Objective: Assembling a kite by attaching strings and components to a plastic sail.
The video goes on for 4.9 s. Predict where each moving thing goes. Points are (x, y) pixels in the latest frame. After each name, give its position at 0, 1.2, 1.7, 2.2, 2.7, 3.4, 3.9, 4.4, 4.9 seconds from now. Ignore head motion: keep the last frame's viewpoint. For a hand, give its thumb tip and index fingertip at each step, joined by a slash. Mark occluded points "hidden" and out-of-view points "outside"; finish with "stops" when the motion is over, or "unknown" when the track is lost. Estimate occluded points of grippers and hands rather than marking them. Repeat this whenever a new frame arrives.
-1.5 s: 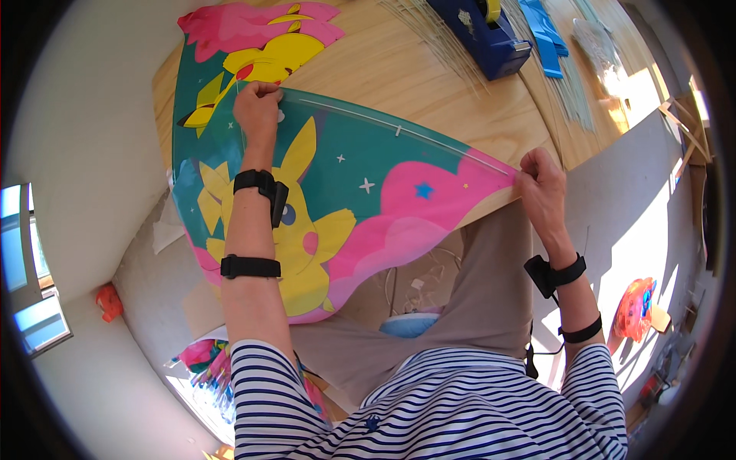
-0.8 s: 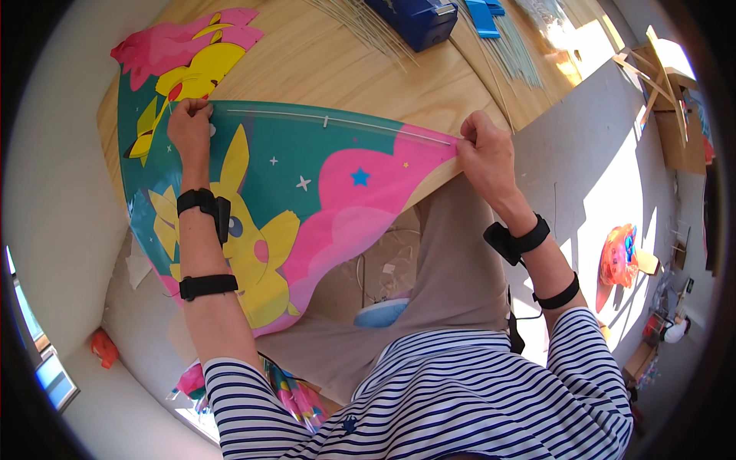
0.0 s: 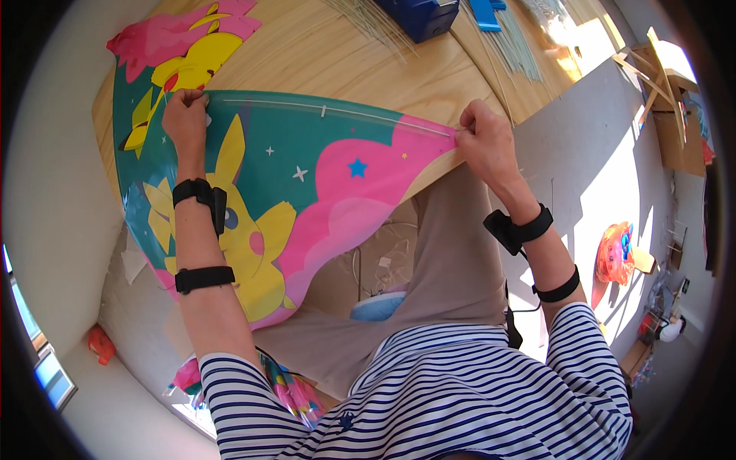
teal and pink Pikachu kite sail: (266, 184) (257, 199) (260, 204) stops
left hand: (201, 97)/(196, 96) (372, 157)/(372, 125) (437, 139)/(445, 133) (441, 142)/(441, 135) (444, 142)/(440, 134) (446, 143)/(440, 136) (436, 143)/(437, 134) (434, 138)/(438, 134) (439, 134)/(435, 128)
right hand: (468, 128)/(466, 122) (464, 126)/(461, 120) (458, 121)/(453, 116) (459, 121)/(451, 115) (462, 120)/(454, 113) (463, 114)/(461, 111) (476, 128)/(477, 126) (457, 127)/(462, 125) (463, 128)/(471, 126)

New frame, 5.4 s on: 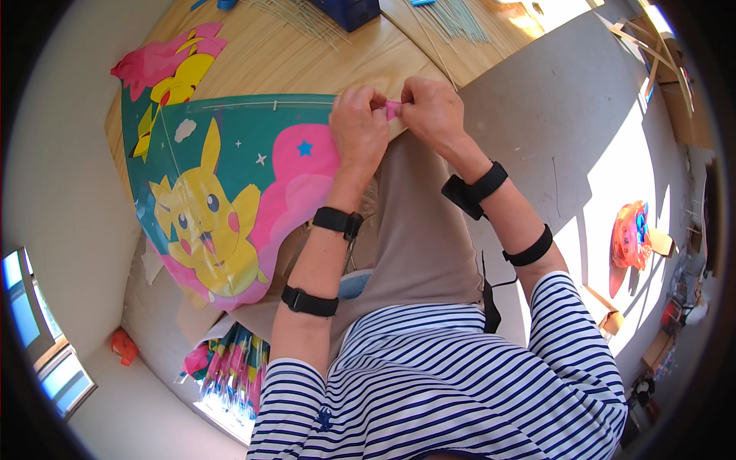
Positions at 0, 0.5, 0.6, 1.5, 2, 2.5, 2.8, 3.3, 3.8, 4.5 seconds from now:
teal and pink Pikachu kite sail: (235, 185) (240, 184) (241, 179) (250, 179) (256, 180) (246, 176) (238, 183) (247, 187) (234, 192) (213, 199)
left hand: (378, 108)/(381, 105) (364, 110)/(365, 102) (328, 118)/(327, 107) (210, 125)/(199, 107) (212, 125)/(203, 107) (209, 124)/(197, 106) (242, 121)/(232, 99) (266, 127)/(258, 104) (249, 126)/(242, 103) unknown
right hand: (405, 102)/(410, 102) (409, 97)/(410, 99) (414, 95)/(413, 94) (231, 99)/(230, 98) (235, 102)/(234, 97) (298, 85)/(296, 85) (301, 87)/(299, 89) (337, 104)/(336, 99) (422, 91)/(421, 87) outside

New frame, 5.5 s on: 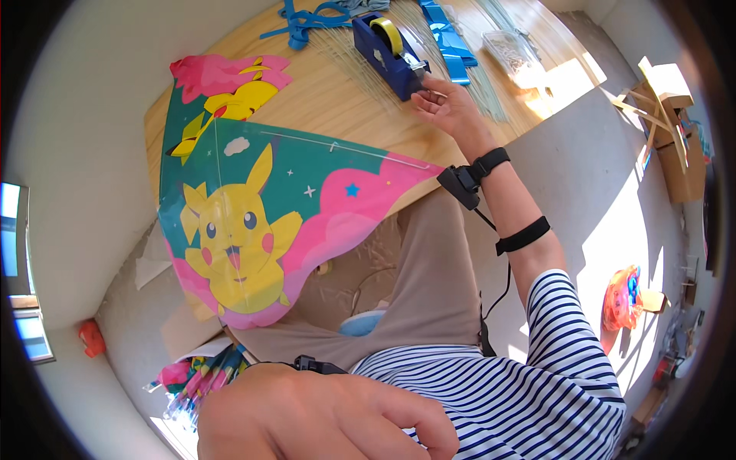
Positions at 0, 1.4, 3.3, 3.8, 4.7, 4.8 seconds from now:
right hand: (430, 78)/(428, 81) (378, 117)/(383, 118) (345, 141)/(345, 141) (350, 123)/(351, 121) (414, 52)/(421, 54) (415, 51)/(424, 54)

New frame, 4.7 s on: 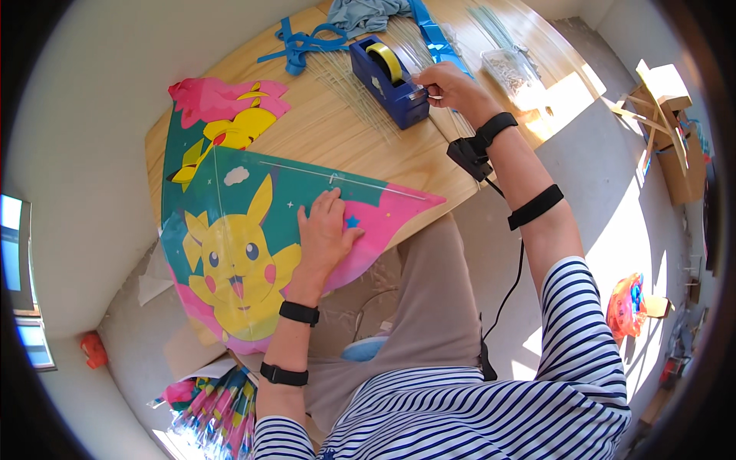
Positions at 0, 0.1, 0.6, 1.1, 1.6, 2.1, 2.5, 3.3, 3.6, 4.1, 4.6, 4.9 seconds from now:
left hand: (358, 233)/(342, 203) (357, 233)/(341, 203) (356, 232)/(340, 200) (356, 233)/(339, 200) (356, 232)/(339, 201) (356, 233)/(340, 203) (359, 231)/(341, 205) (354, 238)/(341, 216) (344, 238)/(332, 218) (347, 226)/(332, 208) (353, 226)/(336, 203) (352, 227)/(334, 202)
right hand: (412, 77)/(419, 79) (413, 76)/(422, 79) (421, 89)/(422, 89) (426, 105)/(428, 101) (425, 103)/(424, 104) (423, 110)/(422, 112) (423, 109)/(424, 111) (347, 154)/(348, 153) (330, 166)/(331, 166) (333, 166)/(335, 168) (336, 149)/(340, 140) (329, 166)/(330, 161)

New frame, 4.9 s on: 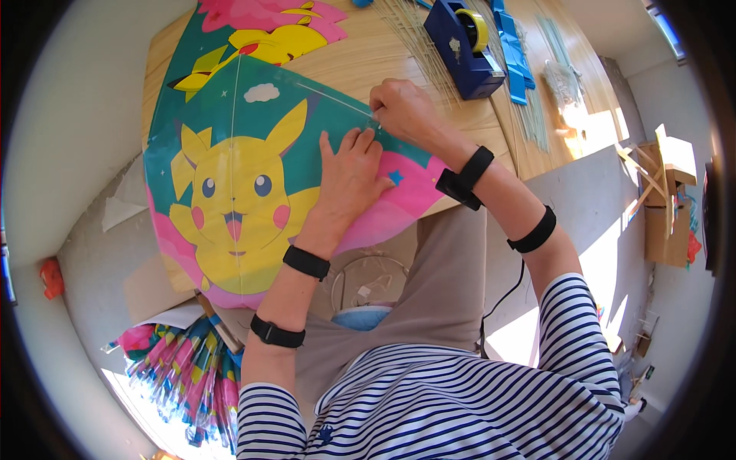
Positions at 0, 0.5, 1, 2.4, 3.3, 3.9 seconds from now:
teal and pink Pikachu kite sail: (297, 176) (296, 176) (296, 176) (287, 171) (311, 194) (286, 190)
left hand: (386, 183)/(375, 151) (385, 184)/(376, 149) (384, 181)/(374, 148) outside (380, 228)/(367, 193) (309, 205)/(283, 169)
right hand: (378, 111)/(381, 106) (379, 112)/(377, 109) (380, 109)/(380, 109) (392, 109)/(394, 107) (479, 172)/(479, 168) (471, 166)/(469, 161)

